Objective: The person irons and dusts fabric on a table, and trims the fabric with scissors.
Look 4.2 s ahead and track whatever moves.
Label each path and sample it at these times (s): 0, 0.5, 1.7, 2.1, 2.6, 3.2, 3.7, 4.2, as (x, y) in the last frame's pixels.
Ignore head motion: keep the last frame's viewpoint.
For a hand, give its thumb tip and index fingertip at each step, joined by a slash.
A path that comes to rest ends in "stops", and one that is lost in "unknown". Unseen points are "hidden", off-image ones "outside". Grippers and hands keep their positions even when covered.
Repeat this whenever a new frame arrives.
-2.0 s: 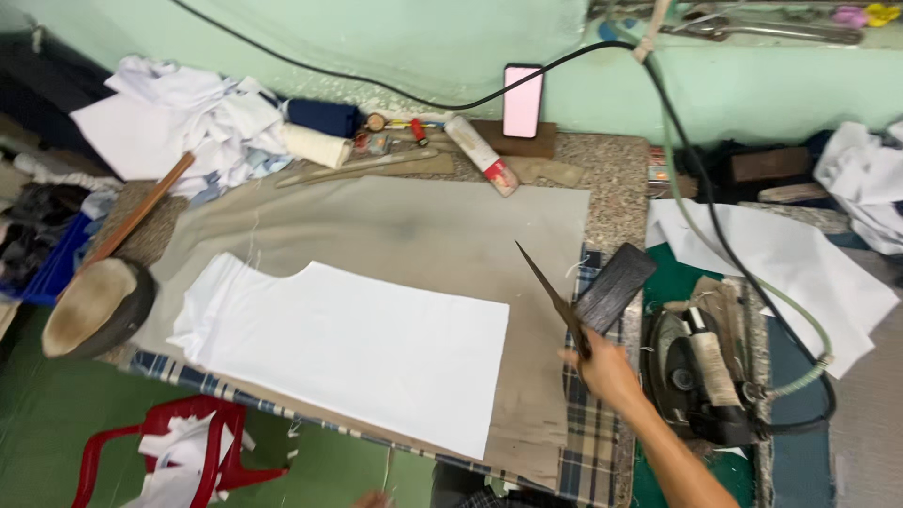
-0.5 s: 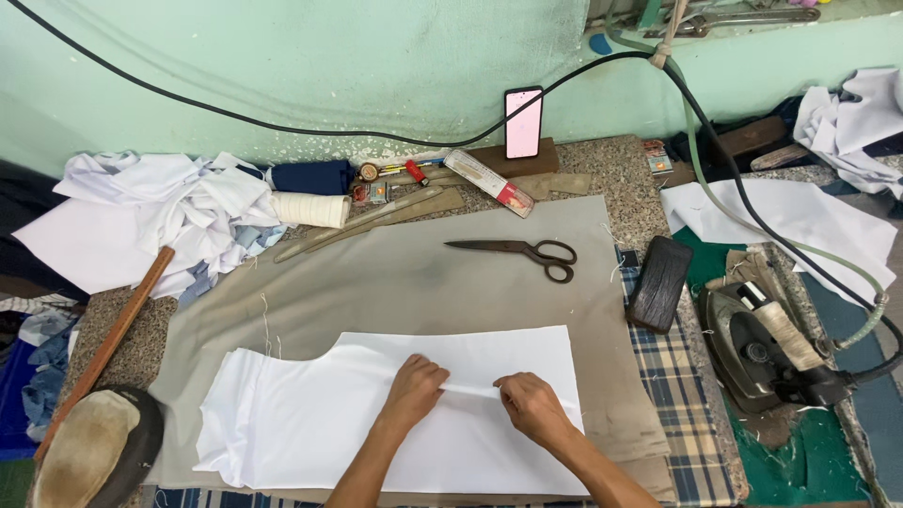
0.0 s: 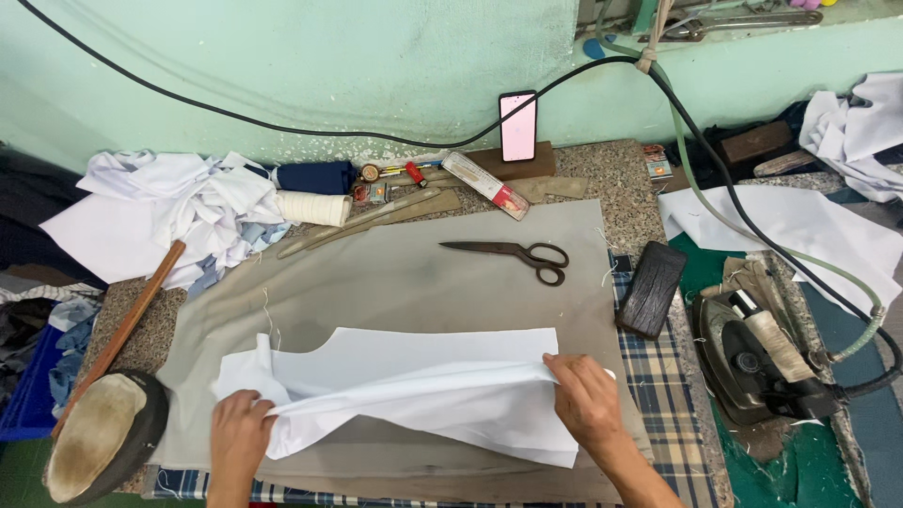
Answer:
white fabric shirt panel: (402, 392) (173, 449) (401, 362) (408, 367) (413, 383) (449, 365) (449, 355) (442, 357)
left hand: (275, 419)/(271, 406) (21, 353)/outside (387, 404)/(357, 380) (385, 429)/(365, 396) (365, 434)/(344, 401) (424, 333)/(399, 310) (402, 387)/(374, 363) (369, 381)/(349, 352)
right hand: (572, 369)/(548, 359) outside (499, 403)/(497, 364) (510, 465)/(514, 424) (501, 452)/(510, 413) (527, 336)/(534, 305) (519, 343)/(521, 314) (512, 378)/(521, 346)

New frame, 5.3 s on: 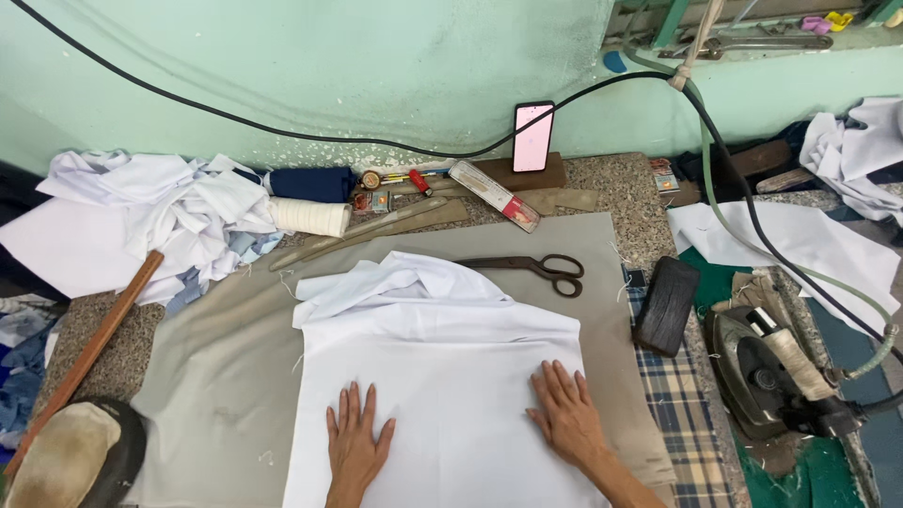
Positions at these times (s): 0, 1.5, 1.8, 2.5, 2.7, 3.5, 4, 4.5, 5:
white fabric shirt panel: (444, 381) (411, 296) (411, 296) (411, 296) (411, 296) (411, 296) (411, 296) (444, 394) (437, 380)
black power cord: (463, 155) (463, 155) (463, 155) (488, 237) (484, 240) (480, 235) (460, 151) stops
right hand: (530, 410)/(534, 373) (579, 149)/(587, 132) (552, 166)/(551, 156) (533, 174)/(535, 154) (528, 163)/(535, 142) (524, 163)/(534, 137) (532, 399)/(537, 365) (545, 420)/(554, 384) (685, 412)/(714, 382)

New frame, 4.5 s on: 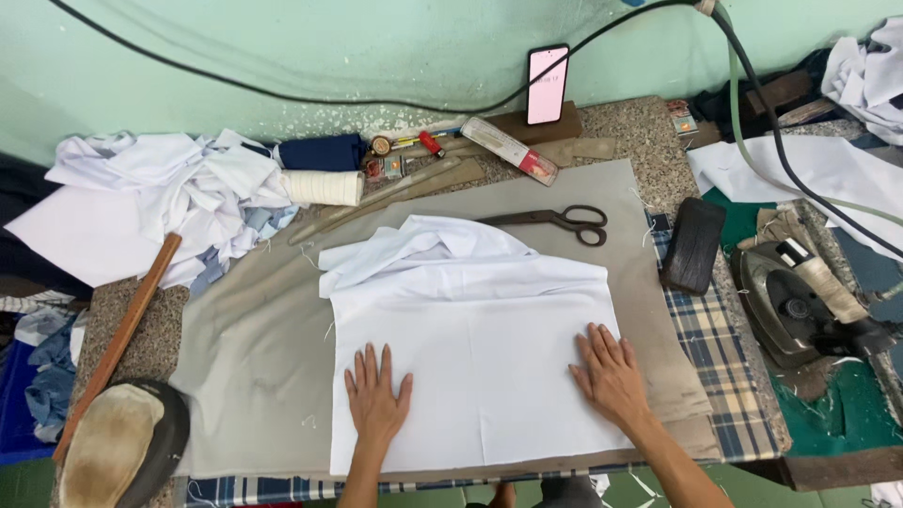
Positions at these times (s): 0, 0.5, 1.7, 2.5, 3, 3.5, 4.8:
steam iron: (801, 302) (801, 302) (569, 410) (412, 429) (506, 426) (534, 429) (505, 434)
black rectangular pressing block: (693, 246) (693, 246) (693, 246) (693, 246) (693, 246) (688, 243) (359, 444)
left hand: (410, 378)/(385, 347) (501, 385)/(466, 352) (412, 411)/(388, 383) (273, 507)/outside (393, 439)/(353, 427) (727, 313)/(708, 289) (368, 477)/(344, 446)
right hand: (573, 370)/(579, 335) (714, 349)/(743, 317) (507, 446)/(525, 421) (336, 483)/(347, 449) (462, 482)/(471, 448) (519, 474)/(527, 441) (463, 467)/(472, 430)

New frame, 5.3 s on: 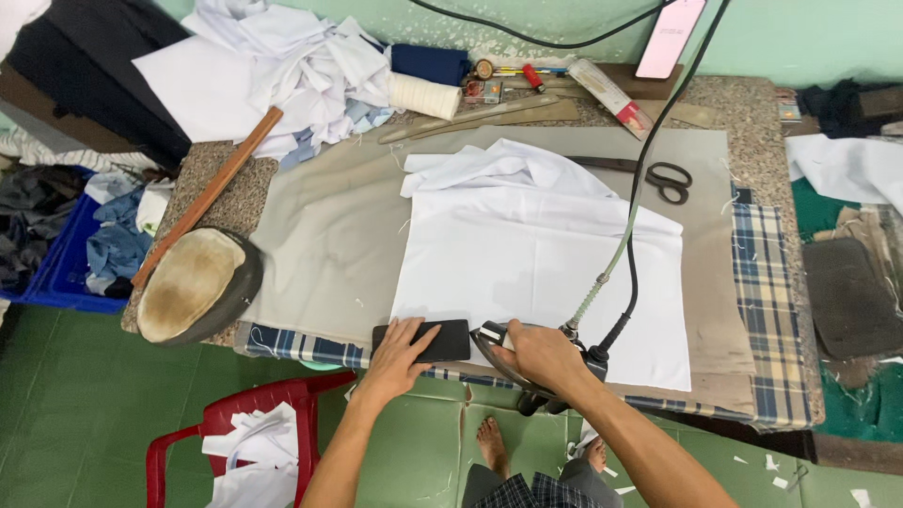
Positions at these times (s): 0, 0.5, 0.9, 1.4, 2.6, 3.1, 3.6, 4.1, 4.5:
white fabric shirt panel: (543, 268) (543, 268) (543, 268) (543, 268) (535, 274) (536, 283) (526, 274) (542, 276) (539, 276)
steam iron: (536, 358) (617, 418) (748, 463) (896, 329) (863, 318) stops
black rectangular pressing block: (423, 340) (494, 349) (550, 353) (636, 362) (332, 269) stops
left hand: (430, 366)/(439, 329) (499, 373)/(515, 337) (557, 379)/(576, 345) (647, 389)/(661, 351) (464, 313)/(451, 280) (451, 361)/(434, 324) (458, 289)/(442, 262) (476, 259)/(458, 231) (464, 333)/(442, 299)
right hand: (496, 355)/(519, 345) (581, 400)/(608, 394) (724, 432)/(756, 435) (897, 288)/outside (582, 359)/(593, 328) (603, 398)/(622, 358) (593, 299)/(605, 274) (610, 255)/(624, 229) (606, 358)/(619, 321)

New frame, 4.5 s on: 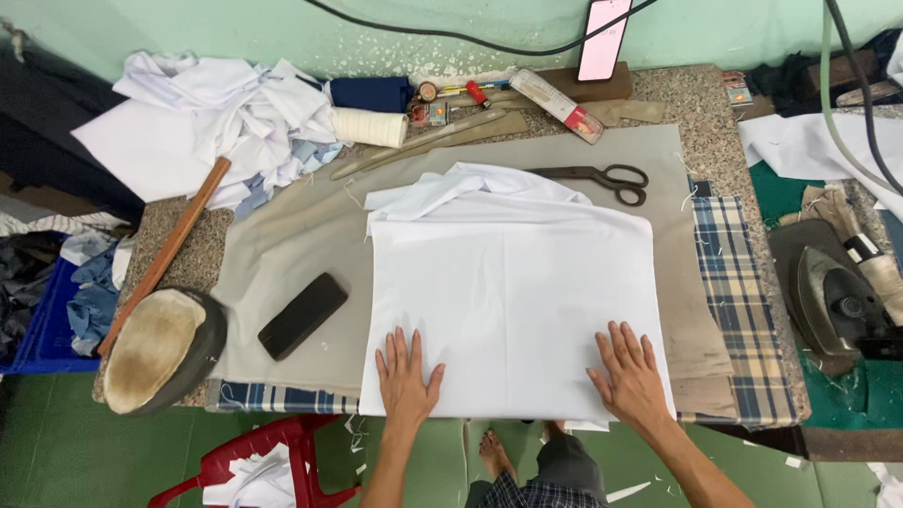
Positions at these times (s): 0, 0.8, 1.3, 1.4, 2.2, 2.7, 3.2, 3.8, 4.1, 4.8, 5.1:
steam iron: (847, 299) (847, 299) (847, 296) (848, 293) (462, 392) (390, 335) (509, 354) (577, 353) (640, 359) (845, 289) (840, 283)
black rectangular pressing block: (302, 316) (302, 316) (302, 316) (302, 316) (302, 316) (302, 316) (302, 316) (302, 316) (306, 314) (634, 342) (646, 343)
left hand: (441, 365)/(415, 332) (533, 370)/(502, 333) (701, 420)/(687, 370) (646, 397)/(622, 351) (387, 370)/(360, 349) (378, 367)/(338, 347) (415, 337)/(392, 310) (415, 337)/(392, 309) (337, 316)/(309, 288) (643, 368)/(644, 335) (660, 367)/(660, 333)
right hand: (590, 373)/(598, 334) (771, 338)/(816, 306) (850, 272)/(868, 259) (845, 269)/(852, 275) (425, 397)/(448, 377) (351, 323)/(378, 318) (482, 331)/(510, 337) (560, 324)/(585, 335) (629, 327)/(656, 342) (849, 249)/(874, 272) (847, 298)/(885, 267)

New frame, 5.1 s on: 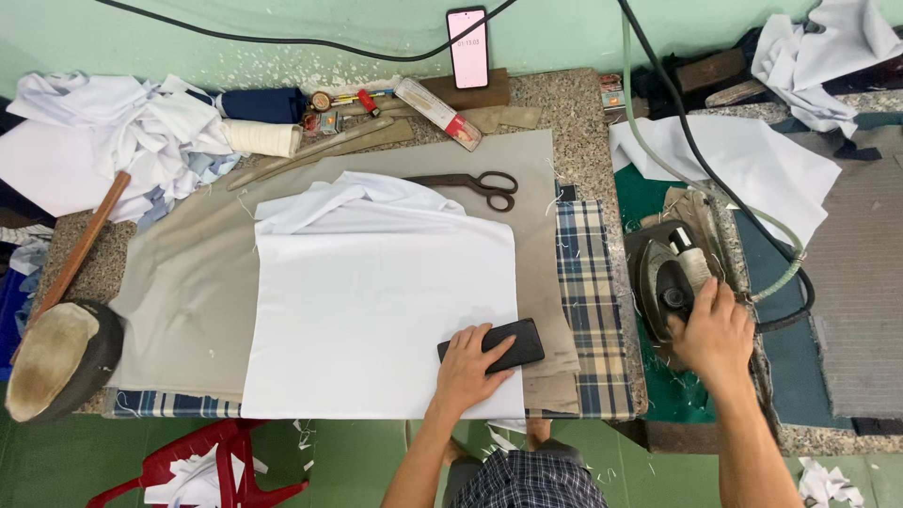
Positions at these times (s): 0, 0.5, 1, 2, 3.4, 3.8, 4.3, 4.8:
steam iron: (681, 288) (678, 295) (678, 295) (679, 295) (258, 339) (257, 341) (263, 306) (249, 285)
black rectangular pressing block: (492, 349) (342, 344) (187, 355) (187, 355) (190, 399) (278, 406) (279, 375) (279, 373)
left hand: (512, 370)/(513, 338) (361, 361)/(358, 331) (261, 353)/(244, 329) (550, 443)/(549, 396) (215, 401)/(189, 372) (292, 419)/(290, 387) (283, 397)/(274, 360) (279, 394)/(271, 358)
right hand: (679, 302)/(715, 272) (455, 383)/(461, 349) (444, 380)/(460, 347) (692, 294)/(713, 270) (232, 346)/(252, 322) (218, 349)/(243, 330) (228, 319)/(246, 299) (218, 294)/(239, 272)

